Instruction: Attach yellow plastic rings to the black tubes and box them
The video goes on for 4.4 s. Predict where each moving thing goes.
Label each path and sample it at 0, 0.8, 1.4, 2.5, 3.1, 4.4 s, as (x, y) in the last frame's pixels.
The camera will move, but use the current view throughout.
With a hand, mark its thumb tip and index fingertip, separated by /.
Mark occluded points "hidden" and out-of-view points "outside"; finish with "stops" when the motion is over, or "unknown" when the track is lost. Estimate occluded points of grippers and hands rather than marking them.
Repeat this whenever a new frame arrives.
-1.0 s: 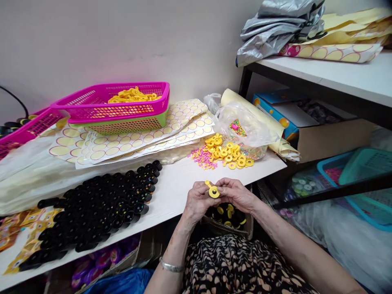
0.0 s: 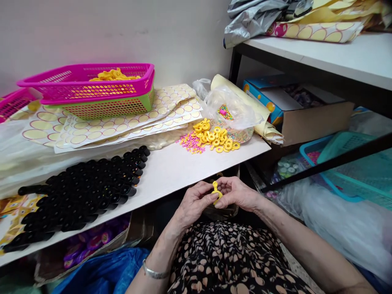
black tube: (208, 187) (215, 200) hidden hidden hidden hidden
yellow plastic ring: (217, 194) (222, 196) (228, 209) (221, 207) hidden hidden
left hand: (218, 195)/(222, 190) (229, 205)/(226, 187) (234, 221)/(237, 210) (226, 218)/(228, 205) (147, 148)/(144, 151) (194, 168)/(190, 162)
right hand: (217, 207)/(214, 192) (223, 205)/(222, 193) (231, 217)/(221, 206) (216, 213)/(213, 204) (209, 175)/(207, 169) (206, 159)/(206, 162)

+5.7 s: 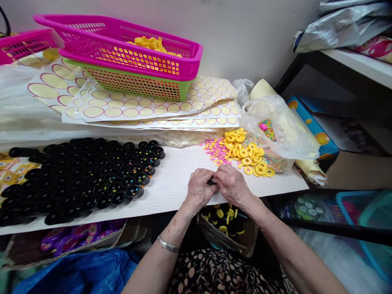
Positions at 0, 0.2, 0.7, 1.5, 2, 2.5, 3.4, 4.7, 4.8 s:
yellow plastic ring: hidden hidden hidden (234, 180) (220, 204) (223, 192) (217, 180) (220, 172) (219, 176)
left hand: (215, 184)/(218, 180) (214, 184)/(217, 179) (218, 185)/(217, 177) (218, 185)/(215, 183) (223, 203)/(221, 207) (214, 190)/(217, 192) (217, 172)/(217, 178) (223, 167)/(216, 176) (221, 169)/(217, 177)
right hand: (216, 177)/(213, 181) (216, 176)/(213, 181) (230, 164)/(227, 165) (234, 188)/(239, 185) (224, 217)/(222, 225) (221, 197)/(220, 189) (218, 170)/(213, 176) (214, 176)/(216, 174) (214, 177)/(216, 176)

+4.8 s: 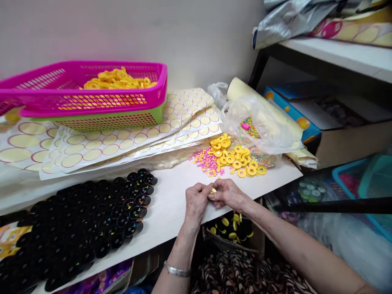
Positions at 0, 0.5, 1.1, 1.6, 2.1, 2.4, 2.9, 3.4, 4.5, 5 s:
black tube: hidden (211, 202) hidden hidden (246, 231) (244, 236) (242, 234) (244, 246) hidden hidden
yellow plastic ring: (213, 191) (211, 196) (241, 230) (252, 244) (248, 234) (248, 240) (246, 245) (247, 257) hidden hidden
left hand: (213, 183)/(211, 191) (220, 206)/(216, 195) (245, 231)/(248, 229) (261, 248)/(261, 243) (255, 240)/(253, 220) (249, 242)/(249, 227) (246, 244)/(237, 221) (253, 258)/(242, 231) (173, 183)/(177, 180) (188, 192)/(197, 180)
right hand: (207, 195)/(210, 191) (211, 202)/(211, 198) (244, 250)/(225, 216) (254, 262)/(235, 227) (246, 250)/(237, 214) (246, 259)/(236, 219) (250, 261)/(241, 220) (242, 260)/(235, 232) (235, 221)/(237, 228) (222, 181)/(219, 182)

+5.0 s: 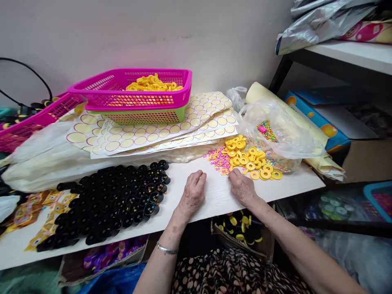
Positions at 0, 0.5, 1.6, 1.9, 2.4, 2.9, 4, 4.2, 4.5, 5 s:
black tube: hidden (193, 185) (204, 190) (203, 191) (204, 189) (205, 186) (207, 188) (206, 188) (206, 189) (198, 195)
yellow plastic ring: hidden hidden hidden hidden hidden hidden (256, 178) (238, 177) (225, 171) (204, 189)
left hand: (200, 184)/(209, 175) (199, 187)/(193, 175) (212, 192)/(209, 187) (209, 194)/(209, 190) (210, 192)/(208, 187) (209, 190)/(206, 183) (211, 193)/(207, 183) (210, 195)/(206, 182) (207, 195)/(205, 182) (193, 189)/(194, 184)
right hand: (233, 180)/(229, 181) (230, 182)/(229, 185) (208, 185)/(205, 190) (206, 187)/(204, 193) (208, 189)/(205, 191) (250, 175)/(252, 173) (249, 180)/(254, 177) (235, 179)/(239, 176) (221, 173)/(223, 170) (204, 192)/(202, 187)

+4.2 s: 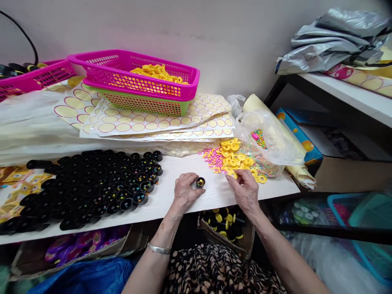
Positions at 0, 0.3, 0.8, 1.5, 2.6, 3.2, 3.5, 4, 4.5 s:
black tube: (200, 182) (200, 183) (192, 187) (198, 186) (200, 187) (213, 197) (221, 210) hidden hidden
yellow plastic ring: (232, 174) (220, 168) (198, 182) (199, 183) (201, 184) (218, 192) (226, 207) (240, 227) (235, 223)
left hand: (202, 189)/(200, 177) (200, 190)/(199, 177) (188, 181)/(189, 177) (200, 176)/(199, 182) (202, 174)/(198, 179) (224, 200)/(219, 186) (235, 222)/(232, 199) (248, 238)/(247, 223) (244, 238)/(239, 223)
right hand: (229, 176)/(233, 173) (217, 169)/(218, 167) (199, 185)/(197, 181) (199, 178)/(198, 177) (202, 174)/(202, 181) (229, 190)/(221, 194) (234, 192)/(225, 198) (246, 245)/(227, 216) (236, 242)/(224, 216)

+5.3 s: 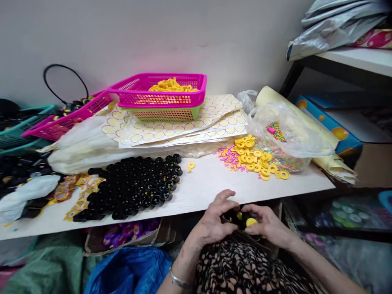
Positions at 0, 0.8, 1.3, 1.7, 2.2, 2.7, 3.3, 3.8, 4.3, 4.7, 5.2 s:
black tube: hidden (166, 198) (166, 197) (169, 197) (172, 201) (173, 205) (172, 206) (172, 204) stops
left hand: (237, 226)/(240, 208) (170, 206)/(164, 202) (171, 205)/(164, 200) (172, 198)/(165, 196) (174, 203)/(172, 199) (176, 207)/(172, 203) (175, 208)/(171, 204) (176, 207)/(169, 202) stops
right hand: (248, 231)/(239, 215) (201, 202)/(194, 206) (183, 186)/(181, 189) (182, 189)/(182, 194) (172, 196)/(169, 199) (174, 192)/(176, 196) (176, 186)/(175, 188) (168, 184)/(165, 186) (168, 181)/(165, 183) (163, 183)/(161, 187) (169, 181)/(167, 183)

